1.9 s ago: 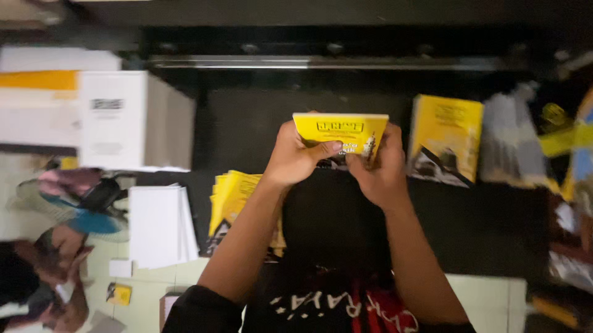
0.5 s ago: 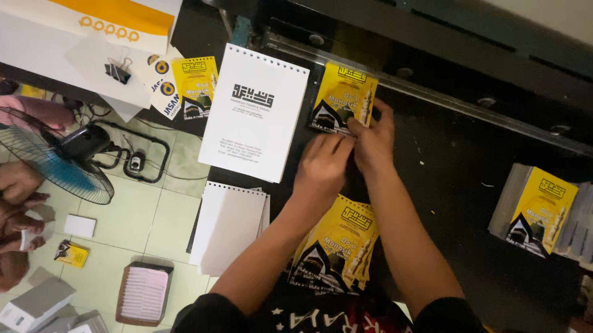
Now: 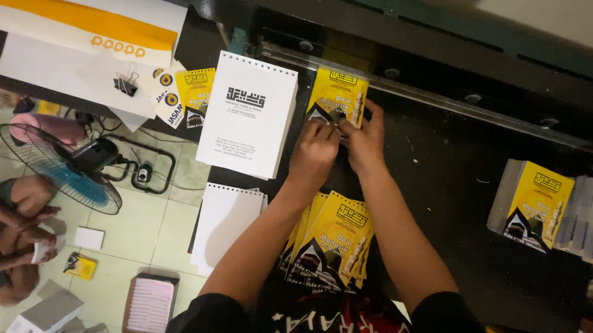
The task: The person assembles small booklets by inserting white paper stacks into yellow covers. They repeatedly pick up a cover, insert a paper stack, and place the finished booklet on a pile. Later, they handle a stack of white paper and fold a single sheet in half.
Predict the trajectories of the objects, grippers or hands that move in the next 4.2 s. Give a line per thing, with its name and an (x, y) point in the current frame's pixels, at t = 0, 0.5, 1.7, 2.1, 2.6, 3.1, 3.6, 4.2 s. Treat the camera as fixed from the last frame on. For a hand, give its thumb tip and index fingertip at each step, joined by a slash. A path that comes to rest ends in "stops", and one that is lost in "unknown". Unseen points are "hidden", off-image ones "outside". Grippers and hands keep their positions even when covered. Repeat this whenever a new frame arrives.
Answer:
yellow booklet: (337, 100) (336, 106) (337, 104) (338, 105) (366, 207) (343, 229) stops
left hand: (333, 137)/(335, 138) (330, 136)/(331, 139) (328, 145)/(333, 138) (332, 157)/(339, 140) (362, 252)/(346, 217) (333, 274)/(289, 244) (500, 271)/(478, 224) (532, 212)/(519, 193)
right hand: (339, 121)/(363, 100) (362, 111)/(366, 103) (365, 143)/(363, 142) (354, 134)/(357, 128) (390, 246)/(391, 236) (407, 301)/(399, 277) (551, 281)/(563, 272) (548, 258)/(577, 245)

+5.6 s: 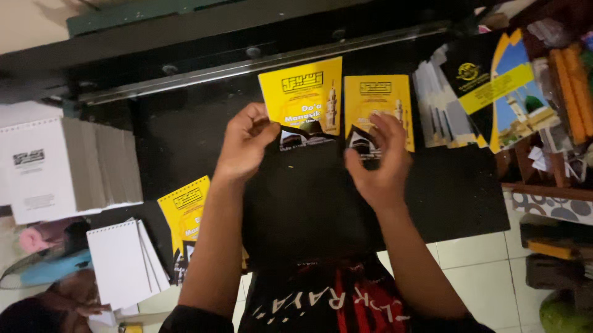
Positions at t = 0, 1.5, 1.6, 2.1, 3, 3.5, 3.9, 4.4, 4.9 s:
yellow booklet: (303, 104) (291, 112) (289, 106) (195, 120) (177, 111) stops
left hand: (283, 126)/(282, 111) (283, 124)/(276, 114) (280, 125)/(274, 113) (188, 144)/(176, 127) (183, 218)/(175, 186) (178, 209)/(169, 190) (177, 205)/(170, 193) (174, 204)/(170, 193) (167, 203)/(166, 196)
right hand: (348, 150)/(382, 117) (299, 127)/(301, 115) (298, 128)/(300, 116) (212, 150)/(220, 112) (180, 134)/(194, 110) (178, 132)/(191, 108) stops

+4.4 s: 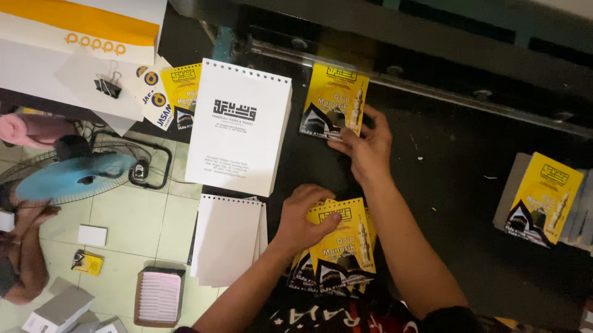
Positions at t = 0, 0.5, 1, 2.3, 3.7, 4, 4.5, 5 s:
yellow booklet: (335, 102) (333, 101) (369, 156) (337, 241) stops
yellow booklet: (544, 199) (544, 199) (544, 199) (544, 199) (535, 201) (529, 200) (522, 195) (518, 184)
left hand: (341, 214)/(334, 199) (337, 212)/(333, 202) (326, 221)/(323, 197) (353, 289)/(299, 269) (527, 211)/(522, 194) (521, 212)/(513, 193) (507, 211)/(498, 193) (507, 212)/(512, 194)
right hand: (343, 130)/(363, 109) (343, 129)/(363, 107) (384, 208)/(415, 171) (497, 274)/(503, 256) (549, 255)/(577, 241) (535, 254)/(570, 240) (535, 252)/(568, 240) (580, 262)/outside

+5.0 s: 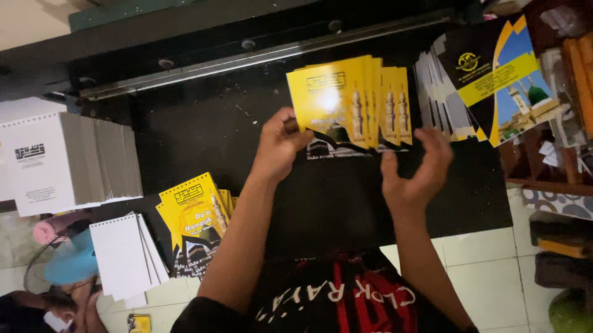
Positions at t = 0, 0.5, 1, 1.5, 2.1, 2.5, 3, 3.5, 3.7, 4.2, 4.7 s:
yellow booklet: (331, 104) (346, 98) (272, 138) (287, 150) (278, 147) (200, 139) (206, 109) (182, 108) (181, 105) (184, 105) (186, 107)
left hand: (318, 134)/(313, 116) (318, 128)/(320, 110) (257, 153)/(250, 131) (265, 162)/(260, 154) (262, 163)/(256, 154) (183, 156)/(175, 140) (177, 188)/(177, 176) (166, 219)/(177, 204) (169, 219)/(177, 202) (162, 220)/(175, 202) (164, 222)/(178, 203)
right hand: (391, 150)/(420, 133) (387, 164)/(412, 149) (279, 151)/(286, 118) (284, 159)/(281, 146) (275, 159)/(274, 140) (219, 175)/(228, 138) (208, 138)/(218, 109) (177, 137)/(194, 109) (172, 129)/(187, 104) stops

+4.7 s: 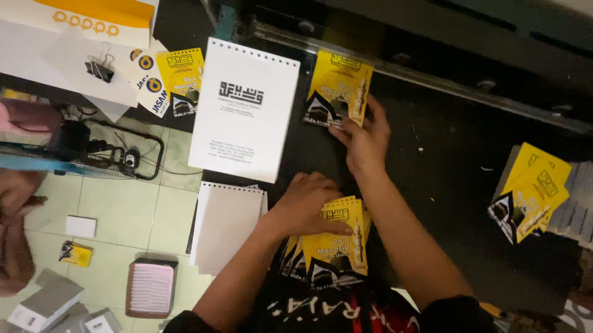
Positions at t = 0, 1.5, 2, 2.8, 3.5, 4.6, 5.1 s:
yellow booklet: (338, 90) (360, 194) (335, 232) stops
yellow booklet: (529, 203) (529, 203) (529, 203) (521, 188) (471, 227) (482, 224) (397, 154)
left hand: (354, 236)/(341, 207) (360, 246)/(361, 223) (417, 268)/(394, 237) (521, 192)/(519, 175) (483, 243)/(496, 234) (507, 261)/(513, 254) (393, 206)/(357, 165)
right hand: (345, 120)/(368, 97) (397, 267)/(403, 215) (536, 253)/(548, 244) (536, 239)/(578, 222) (472, 240)/(497, 220) (471, 245)/(496, 228) (416, 202)/(434, 163)

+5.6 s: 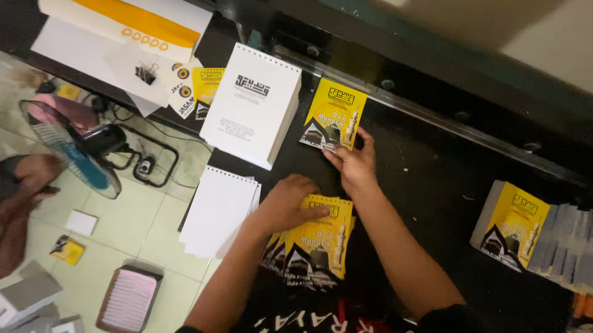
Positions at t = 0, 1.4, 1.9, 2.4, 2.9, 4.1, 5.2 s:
yellow booklet: (334, 116) (315, 238) stops
yellow booklet: (511, 225) (442, 238) (480, 230) (482, 217) (454, 190) (341, 114) (352, 114)
left hand: (330, 212)/(320, 200) (506, 258)/(510, 243) (530, 246)/(546, 246) (537, 227)/(526, 222) (502, 205)/(498, 196) (340, 245)/(329, 206) (338, 242)/(328, 203)
right hand: (336, 147)/(358, 129) (478, 292)/(488, 253) (536, 296)/(551, 270) (549, 286)/(572, 270) (527, 273)/(570, 248) (339, 134)/(360, 122) (340, 133)/(363, 117)

